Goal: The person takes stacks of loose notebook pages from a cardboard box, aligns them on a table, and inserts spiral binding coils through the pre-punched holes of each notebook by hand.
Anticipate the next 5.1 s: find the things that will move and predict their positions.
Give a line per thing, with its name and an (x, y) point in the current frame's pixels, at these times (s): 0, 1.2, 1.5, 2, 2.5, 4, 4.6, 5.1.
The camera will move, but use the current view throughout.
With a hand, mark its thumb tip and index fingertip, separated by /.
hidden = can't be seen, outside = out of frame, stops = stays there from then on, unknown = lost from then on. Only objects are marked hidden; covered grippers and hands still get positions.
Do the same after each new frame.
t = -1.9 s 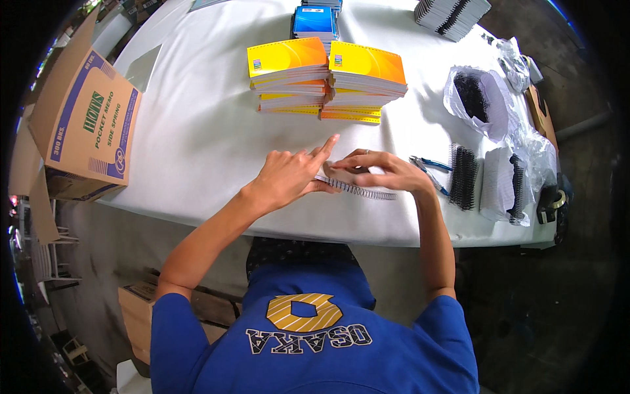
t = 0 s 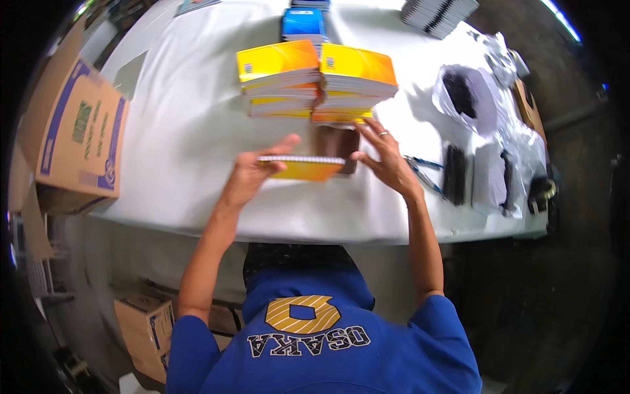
brown rubber pad: (337, 146) (337, 146) (337, 146) (337, 146) (337, 146) (337, 146) (337, 146) (351, 176)
blue-handled pliers: (424, 170) (311, 195) (408, 156) (419, 164) stops
yellow-orange notebook: (305, 168) (297, 154) (197, 151) (192, 158) stops
yellow-orange notebook: hidden hidden (284, 58) (269, 60) (298, 178) (301, 173) (296, 180) (312, 183)
black spiral coil: (303, 159) (300, 158) (209, 150) stops
black spiral coil: hidden hidden hidden hidden hidden (353, 177) (366, 182) (355, 188)
left hand: (283, 168)/(292, 146) (294, 178)/(287, 143) (209, 170)/(197, 137) (249, 58)/(248, 63) (270, 182)/(280, 156) (321, 180)/(333, 150) (335, 189)/(348, 156) (307, 192)/(317, 143)
right hand: (355, 157)/(356, 132) (320, 203)/(318, 193) (408, 167)/(412, 157) (361, 159)/(361, 138) (329, 176)/(330, 172) (349, 178)/(344, 171) (349, 186)/(348, 183) (372, 181)/(345, 165)

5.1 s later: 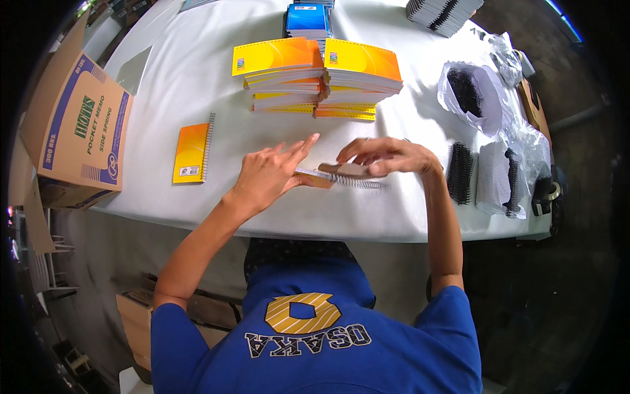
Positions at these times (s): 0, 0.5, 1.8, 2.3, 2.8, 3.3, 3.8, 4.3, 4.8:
brown rubber pad: (348, 170) (335, 163) (302, 153) (336, 133) stops
blue-handled pliers: (418, 158) (418, 158) (418, 158) (418, 158) (392, 167) (307, 186) (406, 160) stops
yellow-orange notebook: (310, 178) (314, 173) (306, 173) (292, 162) (294, 151) (295, 146) (231, 148) (183, 158) (183, 152)
black spiral coil: (352, 182) (354, 182) (311, 170) (292, 148) (301, 158) (301, 149) (216, 134) (161, 164) (169, 158)
left hand: (306, 187)/(314, 138) (307, 179)/(311, 141) (295, 170)/(268, 117) (276, 152)/(287, 138) (294, 178)/(284, 145) (292, 171)/(288, 136) (189, 166)/(215, 133) (182, 156)/(179, 138) (256, 49)/(246, 57)
right hand: (369, 175)/(343, 159) (355, 174)/(329, 155) (315, 156)/(302, 149) (347, 160)/(348, 124) (376, 179)/(376, 156) (313, 200)/(302, 178) (361, 165)/(370, 129) (210, 172)/(193, 167) (310, 166)/(293, 153)

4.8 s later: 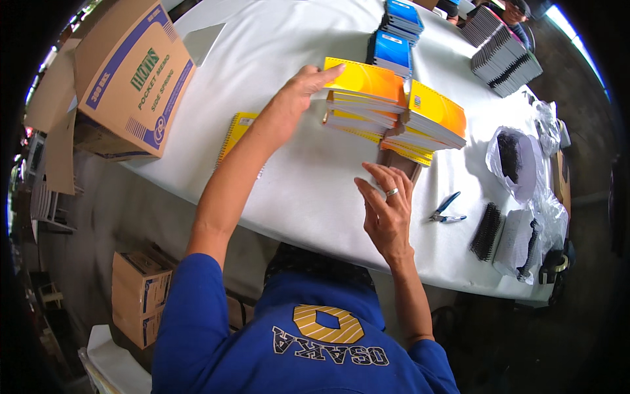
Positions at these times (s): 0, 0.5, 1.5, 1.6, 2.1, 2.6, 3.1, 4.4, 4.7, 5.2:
brown rubber pad: (402, 165) (402, 165) (402, 165) (402, 165) (402, 165) (402, 165) (402, 165) (387, 211) (373, 196) (372, 190)
yellow-orange notebook: (362, 78) (368, 178) (360, 204) (359, 201) (361, 194) (357, 192) (350, 199) (362, 213) (361, 209) (360, 208)
black spiral coil: hidden hidden (478, 222) (476, 218) (405, 206) (399, 205) (394, 214) (395, 226) (378, 218) (374, 208)
left hand: (342, 66)/(325, 68) (335, 173)/(348, 147) (366, 215)/(382, 192) (365, 209)/(381, 188) (374, 209)/(387, 181) (372, 208)/(386, 180) (373, 217)/(386, 197) (352, 216)/(365, 173) (353, 204)/(351, 141) (348, 204)/(334, 141)
right hand: (370, 196)/(361, 181) (392, 191)/(392, 184) (487, 208)/(489, 210) (490, 207)/(491, 209) (399, 208)/(395, 197) (396, 209)/(392, 199) (390, 214)/(390, 207) (419, 227)/(383, 203) (399, 213)/(374, 194) (394, 198)/(369, 183)

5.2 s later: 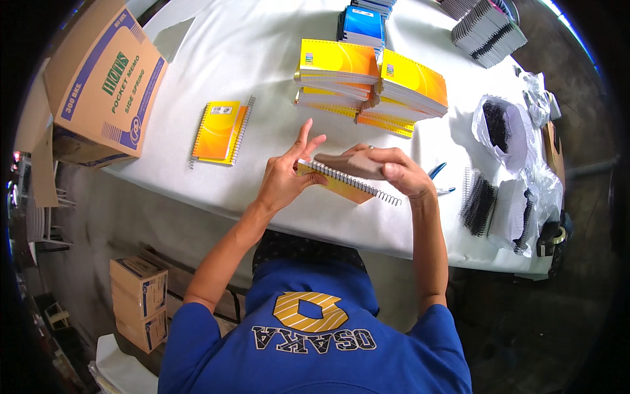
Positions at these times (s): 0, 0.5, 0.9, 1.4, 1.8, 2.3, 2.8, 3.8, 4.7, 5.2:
brown rubber pad: (350, 164) (335, 168) (375, 149) stops
blue-handled pliers: (440, 179) (440, 179) (440, 179) (364, 204) (356, 200) (406, 182) (419, 171) (446, 184) stops
yellow-orange notebook: (338, 183) (336, 185) (321, 163) (339, 161) (340, 159) (311, 146) (219, 129) stops
yellow-orange notebook: hidden hidden hidden hidden hidden (337, 57) (337, 57) (328, 179) (333, 178) (333, 174)
black spiral coil: (353, 183) (344, 184) (324, 153) (348, 167) (349, 166) (316, 143) hidden hidden hidden hidden
black spiral coil: hidden hidden hidden hidden hidden hidden hidden hidden (428, 181) (389, 186)
left hand: (329, 182)/(308, 118) (320, 180)/(303, 117) (309, 161)/(318, 141) (345, 185)/(342, 157) (343, 184)/(343, 157) (311, 164)/(308, 130) (260, 137)/(233, 90) (315, 178)/(308, 125) (364, 189)/(377, 156) (361, 188)/(375, 157)
right hand: (373, 171)/(348, 158) (350, 175)/(335, 164) (405, 177)/(405, 150) (347, 217)/(368, 201) (338, 213)/(361, 201) (392, 192)/(405, 187) (413, 176)/(424, 165) (356, 191)/(356, 183) (423, 180)/(421, 169) (383, 197)/(382, 190)

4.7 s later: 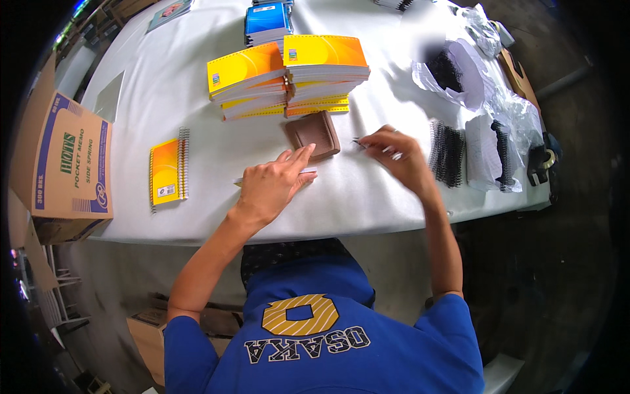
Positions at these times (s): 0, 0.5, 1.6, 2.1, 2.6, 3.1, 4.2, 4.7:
brown rubber pad: (314, 135) (314, 135) (325, 169) (318, 164) (299, 162) (290, 153) (296, 144) (296, 144)
blue-handled pliers: (386, 151) (386, 151) (386, 151) (386, 151) (386, 151) (386, 151) (375, 145) (300, 197)
yellow-orange notebook: (281, 178) (280, 175) (291, 180) (292, 179) (286, 175) (286, 174) (250, 136) (279, 154)
black spiral coil: (379, 149) (337, 168) (343, 200) (329, 182) (312, 180) (296, 171) (254, 143) (290, 162)
left hand: (313, 179)/(314, 143) (311, 179)/(314, 144) (296, 189)/(295, 138) (290, 181)/(289, 129) (284, 178)/(274, 120) (277, 176)/(251, 123) (263, 170)/(253, 133) (291, 181)/(281, 152)
right hand: (374, 149)/(367, 139) (334, 181)/(333, 174) (337, 173)/(313, 163) (343, 160)/(304, 150) (312, 164)/(294, 155) (300, 154)/(284, 150) (368, 162)/(370, 136) (299, 208)/(313, 189)

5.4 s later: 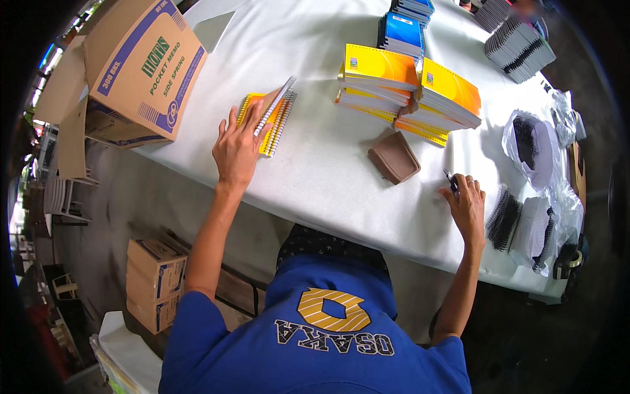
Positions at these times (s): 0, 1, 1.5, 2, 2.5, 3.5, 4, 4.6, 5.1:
blue-handled pliers: (452, 181) (458, 192) stops
yellow-orange notebook: (271, 106) (261, 120) stops
yellow-orange notebook: (380, 64) (380, 64) (379, 64) (373, 150) (369, 175) (379, 169) (382, 171) (371, 167) (362, 190)
black spiral coil: (275, 105) (240, 121) stops
black spiral coil: hidden hidden hidden hidden hidden (425, 184) (422, 181) (415, 182) (405, 233)
left hand: (271, 128)/(262, 102) (256, 122)/(251, 99) (364, 57)/(346, 58) (340, 147)/(352, 135) (379, 183)/(403, 159) (389, 184)/(404, 159) (389, 177)/(404, 157) (396, 186)/(413, 161) (383, 223)/(402, 204)
right hand: (443, 192)/(457, 181) (291, 139)/(292, 118) (332, 160)/(329, 149) (398, 159)/(405, 146) (433, 189)/(441, 177) (411, 186)/(414, 173) (409, 182)/(412, 171) (412, 188)/(419, 174) (406, 169)/(393, 161)

